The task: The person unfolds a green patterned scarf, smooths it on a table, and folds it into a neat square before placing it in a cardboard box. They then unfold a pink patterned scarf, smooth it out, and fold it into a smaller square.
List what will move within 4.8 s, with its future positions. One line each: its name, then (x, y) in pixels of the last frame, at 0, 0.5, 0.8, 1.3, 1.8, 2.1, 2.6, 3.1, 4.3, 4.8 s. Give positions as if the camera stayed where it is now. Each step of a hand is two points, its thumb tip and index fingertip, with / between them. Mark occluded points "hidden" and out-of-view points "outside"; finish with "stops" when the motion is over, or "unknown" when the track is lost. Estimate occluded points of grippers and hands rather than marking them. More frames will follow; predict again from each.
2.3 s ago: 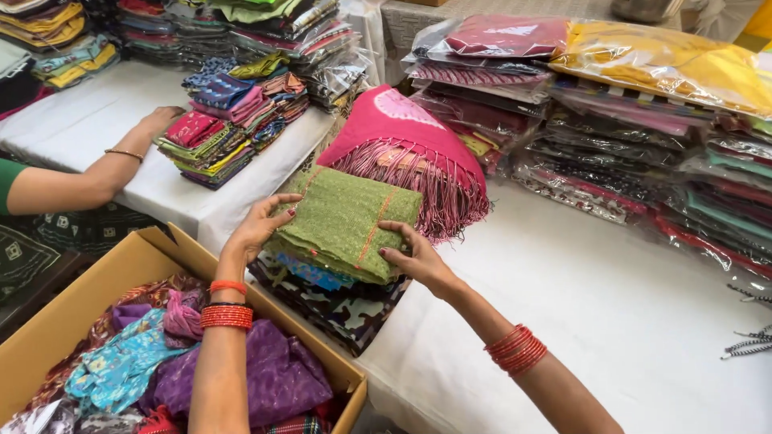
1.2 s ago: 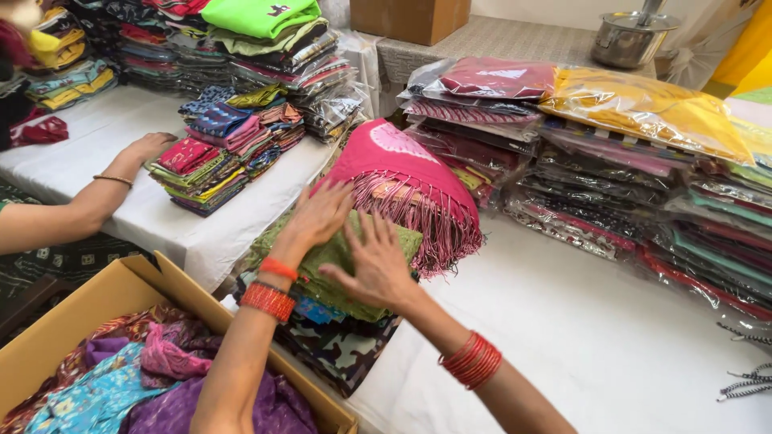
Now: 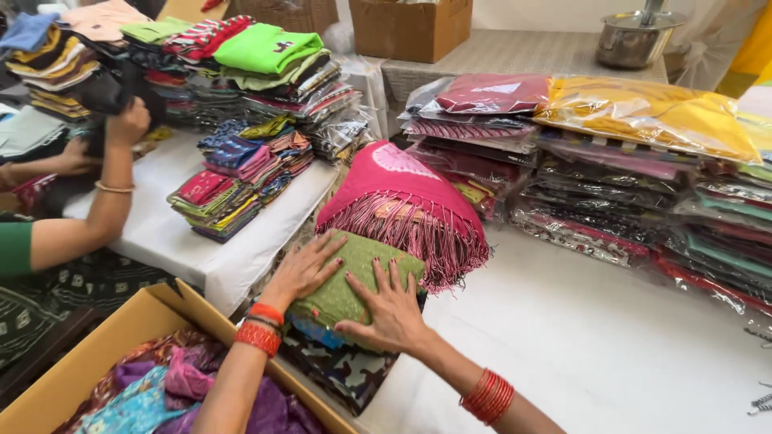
pink paisley scarf: (185, 376) (185, 376) (185, 376) (212, 395) (319, 428) (685, 381) (646, 365) (672, 358) (666, 355) (676, 351)
purple multicolour patterned scarf: (210, 358) (210, 358) (210, 358) (210, 358) (318, 395) outside (528, 430) (504, 346) (548, 328) (548, 328)
left hand: (338, 263)/(343, 235) (243, 306)/(214, 285) outside/(215, 412) (239, 427)/outside (332, 393)/(301, 404) (717, 391)/(694, 335) (562, 403)/(559, 340) (490, 319)/(495, 296) (668, 345)/(672, 350) (667, 337)/(663, 337)
right hand: (339, 328)/(349, 272) (537, 372)/(535, 337) (614, 419)/(610, 388) (612, 408)/(609, 377) (614, 411)/(611, 379) (667, 419)/(660, 386) (706, 395)/(693, 371) (725, 394)/(711, 385) (668, 368)/(673, 358) (688, 362)/(683, 349)

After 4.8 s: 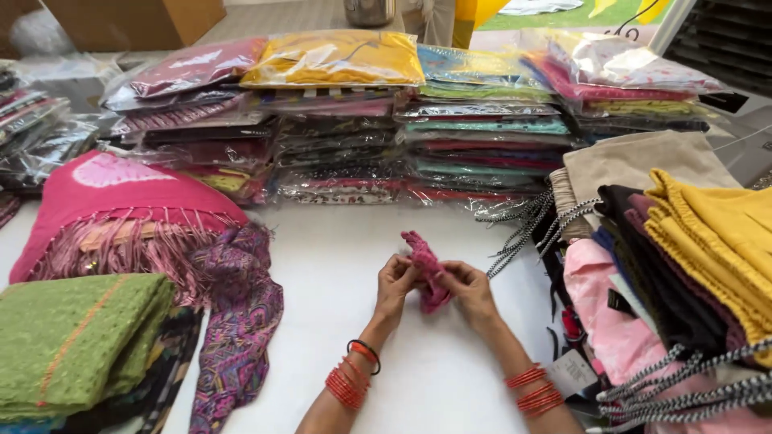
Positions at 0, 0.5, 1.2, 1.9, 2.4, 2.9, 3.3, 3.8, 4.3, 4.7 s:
pink paisley scarf: (428, 272) (434, 279) (423, 266) (413, 322) (401, 315) (397, 278) (396, 299) (400, 309) (424, 274) (379, 304)
left hand: (414, 265)/(412, 266) (377, 254)/(377, 255) (383, 251)/(382, 242) (357, 266)/(353, 250) (450, 338)/(450, 326) (307, 251)/(298, 243) (287, 306)/(285, 284) (394, 340)/(396, 309) (311, 278)/(311, 270) (276, 257)/(267, 238)
right hand: (437, 278)/(435, 268) (489, 265)/(496, 256) (462, 277)/(473, 271) (473, 309)/(484, 284) (469, 329)/(466, 324) (505, 297)/(498, 289) (501, 310)/(490, 300) (428, 357)/(442, 328) (545, 285)/(539, 277) (543, 282)/(542, 277)

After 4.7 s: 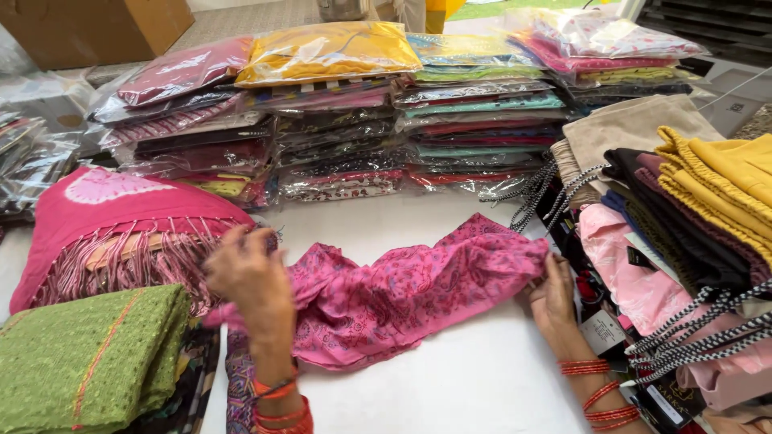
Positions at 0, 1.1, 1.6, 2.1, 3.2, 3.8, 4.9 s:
pink paisley scarf: (392, 295) (353, 307) (350, 309) (386, 283) (337, 293) (387, 376) (367, 242)
left hand: (283, 257)/(273, 238) (457, 286)/(455, 284) (406, 257)/(403, 252) (286, 170)/(295, 165) (132, 174)/(136, 171) (284, 233)/(290, 223) (301, 142)/(293, 136)
right hand: (550, 256)/(548, 251) (477, 298)/(473, 289) (519, 272)/(522, 267) (531, 285)/(542, 252) (676, 118)/(675, 110) (506, 210)/(506, 200) (498, 187)/(501, 181)

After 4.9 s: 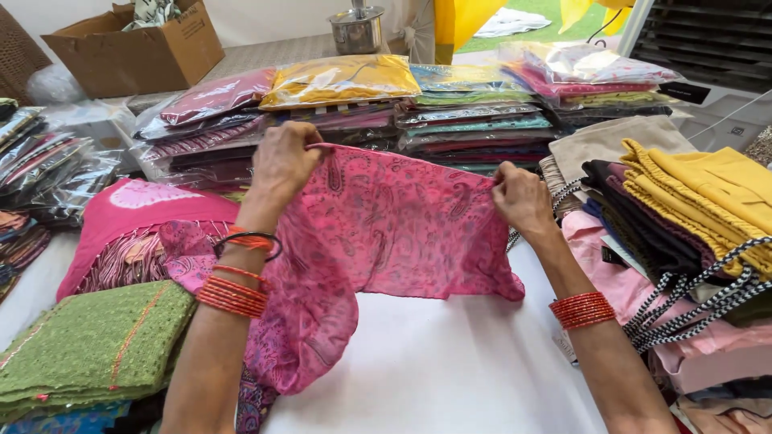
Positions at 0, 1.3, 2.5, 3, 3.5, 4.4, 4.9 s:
pink paisley scarf: (380, 235) (340, 259) (429, 280) (457, 269) (399, 304) (454, 242) (444, 270)
left hand: (326, 147)/(319, 143) (216, 216)/(216, 220) (296, 225)/(295, 234) (357, 362)/(350, 310) (370, 270)/(360, 264) (298, 205)/(310, 194) (301, 275)/(305, 228)
right hand: (496, 188)/(499, 183) (560, 175)/(559, 161) (555, 173)/(557, 178) (562, 171)/(564, 174) (445, 228)/(438, 217) (542, 173)/(552, 172) unknown

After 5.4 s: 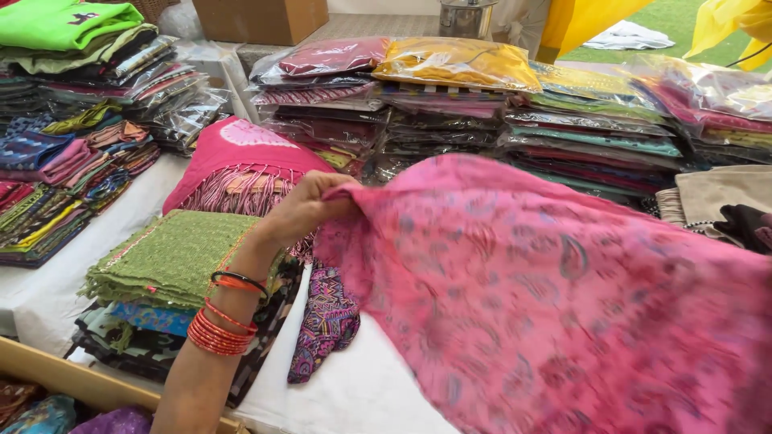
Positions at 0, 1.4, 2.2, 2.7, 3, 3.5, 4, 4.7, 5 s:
pink paisley scarf: (531, 295) (443, 317) (480, 344) (478, 342) (476, 343) (477, 345) (480, 348) (477, 345) (474, 344)
left hand: (359, 206)/(372, 200) (375, 165)/(391, 162) (459, 299)/(455, 287) (469, 303)/(461, 280) (457, 304)/(454, 292) (461, 304)/(464, 296) (460, 324)/(477, 311) (469, 313)/(474, 293) (467, 310)/(471, 296)
right hand: (719, 272)/(711, 256) (639, 228)/(639, 212) (486, 311)/(487, 289) (484, 318)/(478, 304) (480, 324)/(476, 312) (479, 344)/(471, 325) (489, 331)/(477, 321) (484, 325)/(485, 313) (485, 319)/(484, 311)

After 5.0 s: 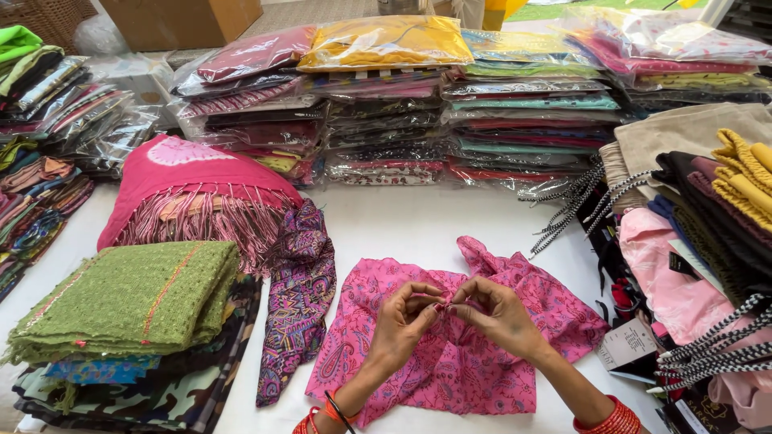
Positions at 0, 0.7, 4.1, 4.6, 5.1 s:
pink paisley scarf: (449, 340) (451, 340) (396, 304) (446, 323) (139, 321)
left hand: (436, 308)/(438, 293) (437, 314)/(447, 306) (154, 150)/(145, 149) (154, 189)/(150, 191) (196, 205)/(196, 206)

